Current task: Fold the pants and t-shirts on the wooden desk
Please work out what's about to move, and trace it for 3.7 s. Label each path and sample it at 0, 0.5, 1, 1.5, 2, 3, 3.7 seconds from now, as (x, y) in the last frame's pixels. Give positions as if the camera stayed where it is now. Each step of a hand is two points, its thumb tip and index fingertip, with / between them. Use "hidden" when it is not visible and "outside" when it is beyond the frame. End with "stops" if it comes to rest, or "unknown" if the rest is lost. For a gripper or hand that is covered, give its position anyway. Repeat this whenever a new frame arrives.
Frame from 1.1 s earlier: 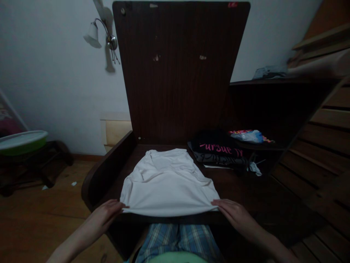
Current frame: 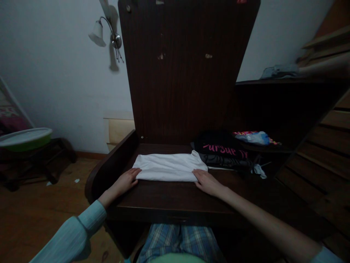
white t-shirt: (168, 167) (172, 172) (165, 175) (161, 175) (157, 174) (227, 142) (225, 143)
left hand: (137, 180)/(143, 171) (135, 160)/(134, 160) (139, 167)/(140, 161) (161, 194)/(165, 195) (133, 174)/(127, 173) (200, 145)/(198, 144) (170, 171)/(167, 163)
right hand: (195, 182)/(191, 174) (206, 157)/(201, 156) (179, 171)/(181, 168) (156, 165)/(155, 164) (178, 175)/(183, 172) unknown

